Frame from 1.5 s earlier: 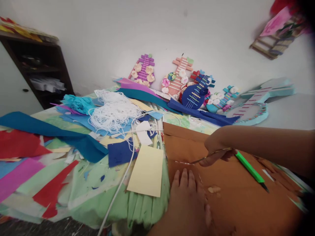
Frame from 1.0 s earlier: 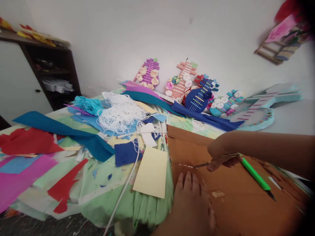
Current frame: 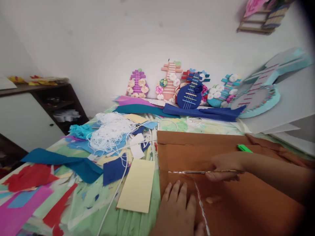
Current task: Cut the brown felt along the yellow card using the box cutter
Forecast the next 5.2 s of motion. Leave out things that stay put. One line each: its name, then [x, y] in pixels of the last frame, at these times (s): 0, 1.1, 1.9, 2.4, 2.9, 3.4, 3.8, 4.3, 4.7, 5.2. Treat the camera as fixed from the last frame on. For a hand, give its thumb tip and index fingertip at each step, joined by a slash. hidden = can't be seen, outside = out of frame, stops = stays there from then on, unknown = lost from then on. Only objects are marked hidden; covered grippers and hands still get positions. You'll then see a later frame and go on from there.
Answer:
gold-handled scissors: [207, 172] [206, 172] [202, 173] [200, 173] [201, 172] [199, 172] [200, 174] [199, 172] [197, 172] [195, 172]
left hand: [205, 224]/[194, 195] [189, 222]/[191, 195] [199, 224]/[192, 196] [202, 227]/[193, 197] [205, 228]/[193, 197] stops
right hand: [204, 178]/[224, 182] [205, 179]/[221, 187] unknown

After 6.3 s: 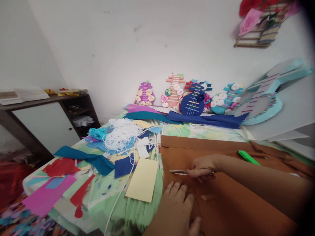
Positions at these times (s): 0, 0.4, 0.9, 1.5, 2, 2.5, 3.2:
gold-handled scissors: [191, 172] [187, 172] [185, 172] [191, 173] [187, 173] stops
right hand: [185, 174]/[202, 187] [181, 179]/[197, 185] [179, 182]/[194, 184] [185, 178]/[200, 188] [181, 178]/[201, 185] [180, 180]/[194, 180] [181, 180]/[195, 177]

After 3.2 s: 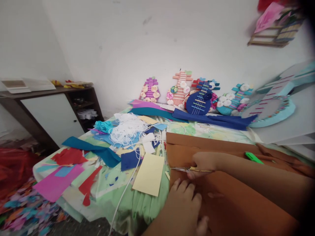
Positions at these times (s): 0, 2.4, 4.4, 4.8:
gold-handled scissors: [192, 170] [264, 173] [253, 177] [262, 183]
yellow card: [149, 174] [149, 174] [232, 202] [234, 201]
left hand: [210, 222]/[202, 198] [197, 161]/[189, 152] [221, 182]/[210, 184] [229, 209]/[226, 203]
right hand: [188, 177]/[202, 175] [259, 179]/[268, 180] [257, 186]/[252, 185] [237, 196]/[233, 169]

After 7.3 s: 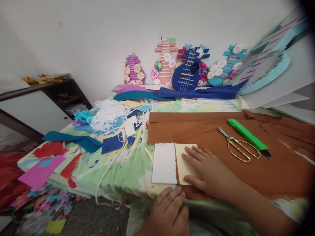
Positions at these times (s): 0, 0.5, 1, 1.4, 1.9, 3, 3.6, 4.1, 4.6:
yellow card: [187, 164] [187, 164] [187, 163] [187, 163] [188, 162] [194, 164] [192, 164] [193, 162] [193, 162]
green box cutter: [249, 136] [249, 136] [249, 136] [249, 136] [249, 136] outside [199, 122] [198, 128] [196, 129]
left hand: [181, 210]/[189, 210] [184, 206]/[192, 209] [185, 210]/[190, 211] [182, 207]/[188, 203] [184, 185]/[186, 177] [200, 178]/[193, 174] [201, 181]/[194, 172] [186, 168]/[190, 170] [188, 172]/[191, 168]

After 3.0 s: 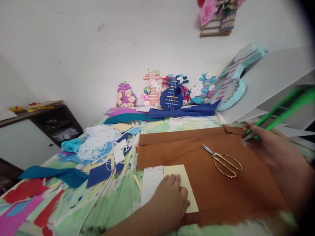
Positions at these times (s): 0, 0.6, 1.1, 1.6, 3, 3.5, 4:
green box cutter: [278, 113] [181, 143] [182, 147] [180, 149] [182, 147] [184, 147] [185, 145]
left hand: [188, 204]/[183, 200] [191, 207]/[184, 197] [177, 193]/[180, 195] [179, 198]/[181, 192] [176, 193]/[182, 181] [182, 199]/[183, 181] [182, 199]/[183, 182]
right hand: [240, 129]/[240, 131] [163, 157]/[165, 154] [162, 161]/[163, 158] [163, 162]/[164, 161] [166, 163]/[169, 162] [168, 162]/[172, 161] [170, 160]/[175, 159]

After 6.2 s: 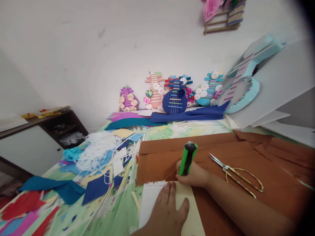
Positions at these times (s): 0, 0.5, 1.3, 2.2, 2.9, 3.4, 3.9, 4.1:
green box cutter: [188, 159] [192, 149] [205, 159] [209, 162] [207, 159] [213, 148] [224, 169] [224, 168]
left hand: [180, 217]/[189, 199] outside/[192, 199] [189, 200]/[190, 200] [190, 202]/[192, 199] [188, 205]/[192, 199] [189, 210]/[193, 199] outside/[195, 199] outside/[194, 199]
right hand: [179, 176]/[183, 175] [178, 165]/[185, 170] [183, 173]/[183, 171] [185, 176]/[185, 174] [187, 173]/[188, 173] [191, 155]/[192, 160] [192, 168]/[194, 167] [193, 170]/[195, 170]

